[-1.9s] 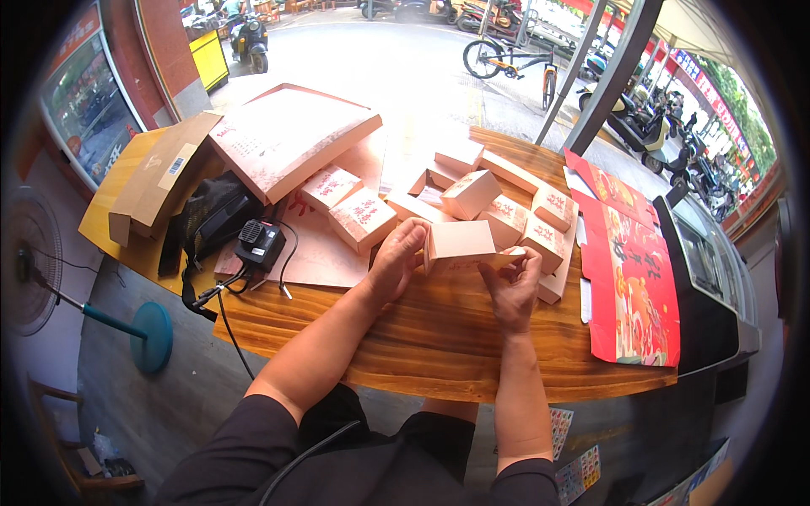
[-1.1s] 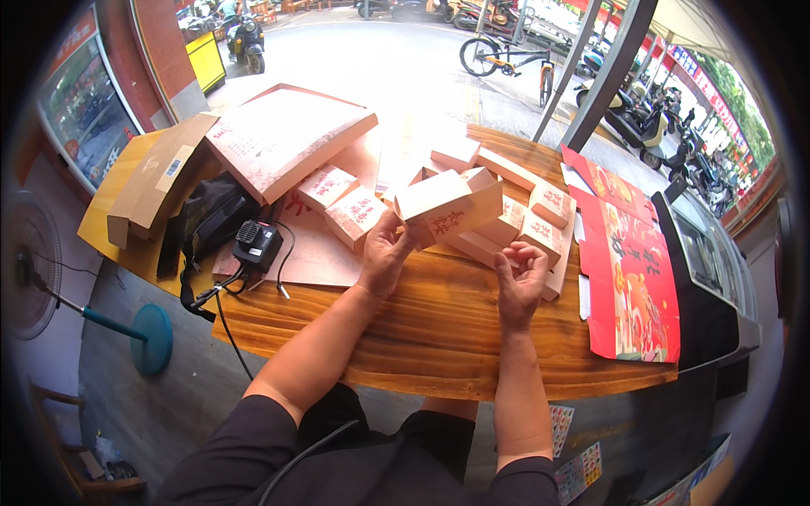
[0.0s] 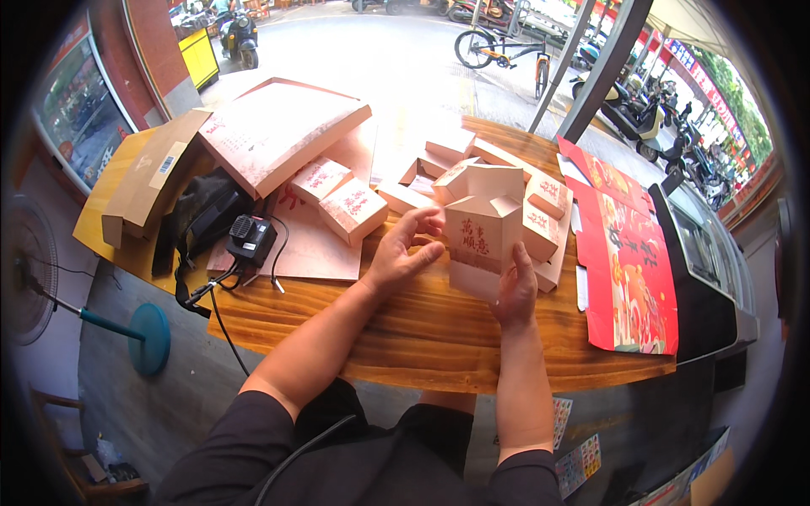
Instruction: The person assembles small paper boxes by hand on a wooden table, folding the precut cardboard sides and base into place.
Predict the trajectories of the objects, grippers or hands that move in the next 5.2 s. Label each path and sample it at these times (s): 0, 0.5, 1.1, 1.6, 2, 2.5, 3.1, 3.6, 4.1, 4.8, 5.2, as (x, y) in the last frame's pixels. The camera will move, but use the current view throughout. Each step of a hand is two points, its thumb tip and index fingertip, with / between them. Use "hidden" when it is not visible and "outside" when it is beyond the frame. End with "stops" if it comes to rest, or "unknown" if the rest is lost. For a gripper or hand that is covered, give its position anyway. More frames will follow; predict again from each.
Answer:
small pink paper box with red calligraphy: (483, 233) (452, 241) (447, 242) (447, 249) (450, 255) (449, 265) (449, 268) (453, 274) (446, 271) (469, 264) (471, 260)
left hand: (441, 248)/(441, 214) (437, 240)/(445, 222) (408, 215)/(434, 224) (421, 224)/(438, 198) (431, 234)/(441, 201) (433, 235)/(440, 235) (435, 237)/(431, 223) (445, 250)/(446, 224) (438, 238)/(441, 219) (438, 251)/(459, 225) (445, 262)/(454, 222)
right hand: (524, 241)/(502, 224) (492, 243)/(478, 242) (465, 256)/(490, 222) (465, 263)/(491, 221) (463, 264)/(482, 228) (473, 260)/(480, 244) (479, 253)/(487, 242) (485, 254)/(488, 251) (466, 267)/(476, 252) (500, 244)/(494, 238) (509, 241)/(487, 234)

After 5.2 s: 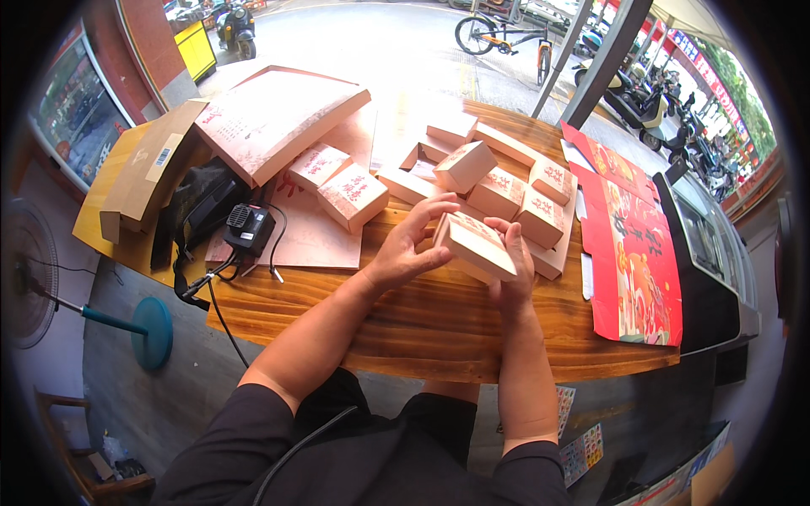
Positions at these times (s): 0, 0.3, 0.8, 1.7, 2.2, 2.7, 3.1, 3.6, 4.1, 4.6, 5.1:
small pink paper box with red calligraphy: (475, 247) (457, 232) (461, 244) (457, 240) (457, 240) (446, 206) (460, 223) (462, 222) (463, 204) (477, 209) (489, 211)
left hand: (448, 248)/(456, 207) (435, 223)/(440, 206) (444, 235)/(447, 213) (441, 232)/(441, 219) (444, 234)/(448, 205) (412, 196)/(419, 187) (434, 217)/(439, 196) (434, 218)/(435, 201) (427, 208)/(430, 195) (447, 230)/(448, 209) (438, 222)/(433, 188)
right hand: (513, 227)/(490, 220) (488, 243)/(480, 216) (482, 238)/(488, 228) (479, 248)/(483, 236) (483, 242)/(485, 217) (488, 238)/(496, 208) (472, 243)/(479, 212) (479, 238)/(497, 220) (466, 245)/(479, 221) (493, 232)/(502, 208) (509, 231)/(504, 209)

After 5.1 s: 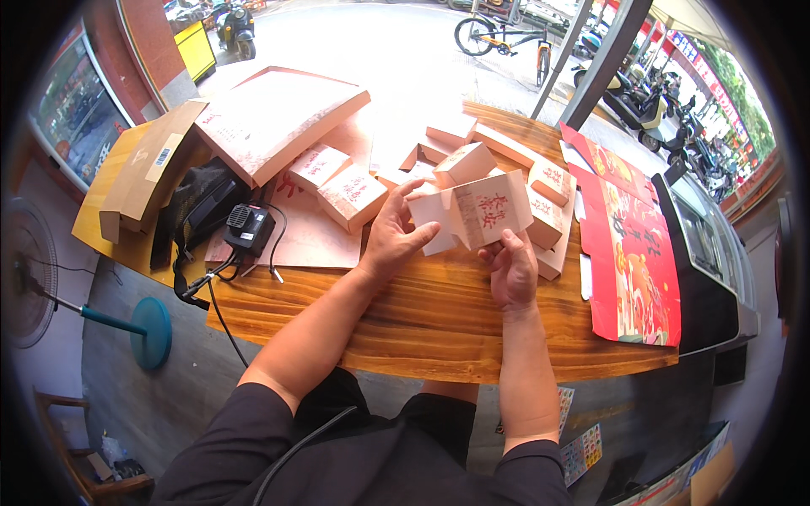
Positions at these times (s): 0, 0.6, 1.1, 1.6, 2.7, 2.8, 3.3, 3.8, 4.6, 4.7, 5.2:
small pink paper box with red calligraphy: (487, 211) (476, 219) (468, 221) (472, 215) (463, 236) (461, 241) (454, 262) (450, 258) (452, 264) (449, 263) (447, 258)
left hand: (436, 222)/(431, 189) (412, 209)/(436, 208) (446, 234)/(448, 212) (451, 235)/(423, 183) (445, 239)/(440, 190) (444, 239)/(443, 198) (444, 235)/(438, 234) (442, 228)/(436, 209) (451, 242)/(449, 213) (446, 234)/(446, 211) (436, 219)/(440, 211)
right hand: (507, 232)/(503, 210) (498, 239)/(490, 215) (480, 241)/(494, 227) (489, 234)/(507, 220) (486, 240)/(495, 209) (485, 241)/(491, 212) (480, 243)/(482, 237) (479, 242)/(485, 227) (481, 245)/(488, 240) (476, 248)/(485, 237) (460, 261)/(477, 222)

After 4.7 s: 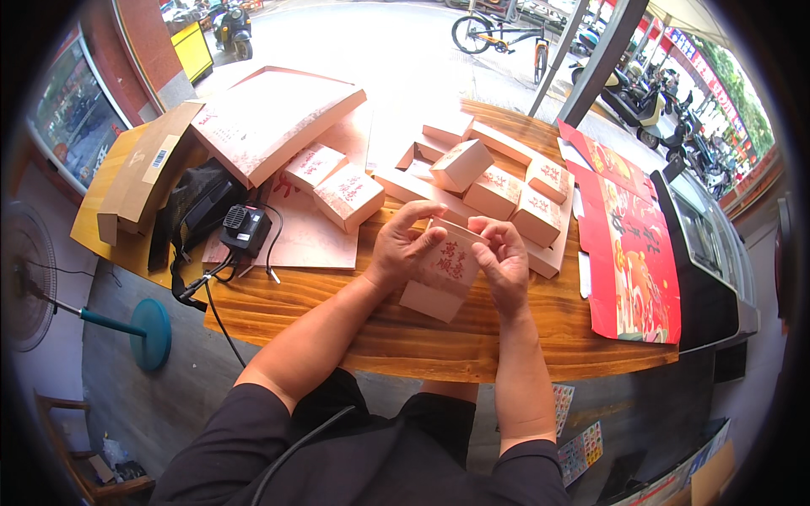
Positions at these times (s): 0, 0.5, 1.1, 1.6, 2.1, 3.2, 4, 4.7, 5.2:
small pink paper box with red calligraphy: (447, 262) (444, 257) (443, 258) (443, 241) (451, 230) (454, 240) stops
left hand: (443, 233)/(443, 210) (432, 218)/(437, 210) (434, 222)/(436, 216) (394, 194)/(428, 208) (423, 217)/(434, 206) (438, 244)/(439, 221) stops
right hand: (473, 247)/(483, 236) (458, 260)/(474, 220) (465, 253)/(476, 218) (450, 264)/(464, 220) (451, 258)/(463, 224) (461, 254)/(474, 227) (470, 245)/(477, 228) stops

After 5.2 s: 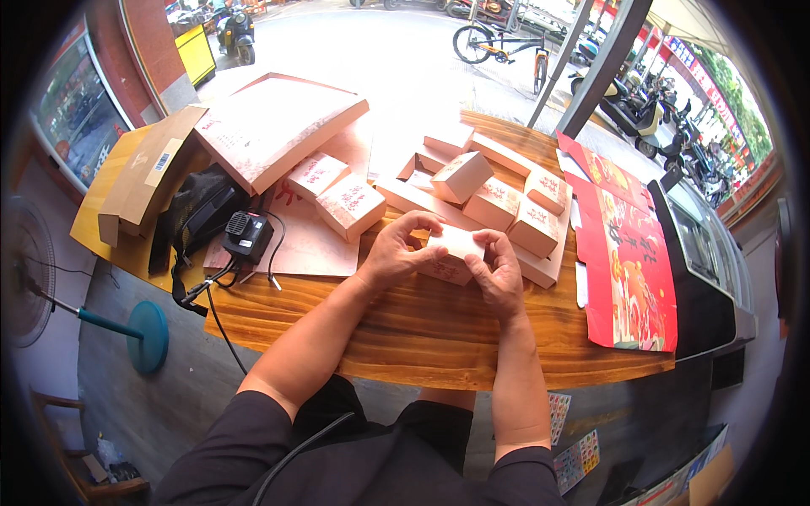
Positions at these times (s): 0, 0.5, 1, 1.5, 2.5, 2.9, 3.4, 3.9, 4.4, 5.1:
small pink paper box with red calligraphy: (452, 254) (454, 254) (454, 254) (458, 229) (467, 228) (464, 215) (476, 226) (474, 228) (474, 226) (477, 221)
left hand: (442, 249)/(438, 234) (436, 245)/(439, 235) (447, 255)/(443, 231) (428, 223)/(432, 204) (438, 232)/(436, 212) (428, 223)/(428, 208) (442, 236)/(432, 205) (438, 236)/(430, 198) (440, 237)/(425, 200) (435, 229)/(430, 201)
right hand: (469, 255)/(475, 239) (473, 253)/(476, 229) (465, 264)/(480, 223) (479, 251)/(489, 219) (489, 244)/(512, 226) (470, 256)/(485, 225) (477, 250)/(487, 226) (470, 255)/(485, 226) (473, 253)/(490, 226) (488, 244)/(497, 232)

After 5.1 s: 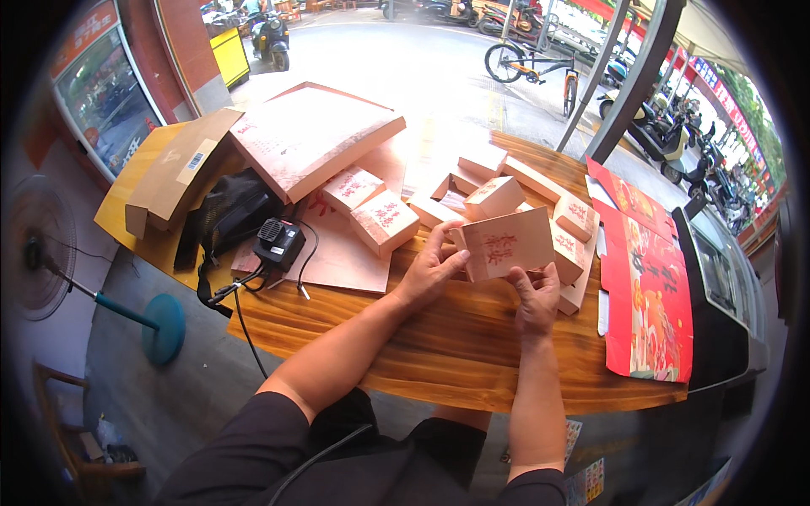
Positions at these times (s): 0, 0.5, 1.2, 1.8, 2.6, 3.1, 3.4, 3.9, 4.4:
small pink paper box with red calligraphy: (506, 245) (512, 245) (507, 250) (486, 232) (480, 281) (474, 286) (474, 287) (477, 295) (479, 297)
left hand: (465, 251)/(461, 222) (461, 260)/(460, 220) (483, 281)/(476, 227) (467, 270)/(460, 216) (472, 262)/(471, 248) (468, 257)/(465, 242) (470, 258)/(471, 242) (478, 277)/(477, 238) (481, 283)/(481, 238)
right hand: (515, 268)/(525, 257) (523, 271)/(526, 261) (518, 264)/(529, 248) (517, 279)/(519, 252) (509, 273)/(508, 255) (504, 277)/(505, 264) (505, 274)/(506, 266) (509, 273)/(512, 272) (515, 270)/(518, 269)

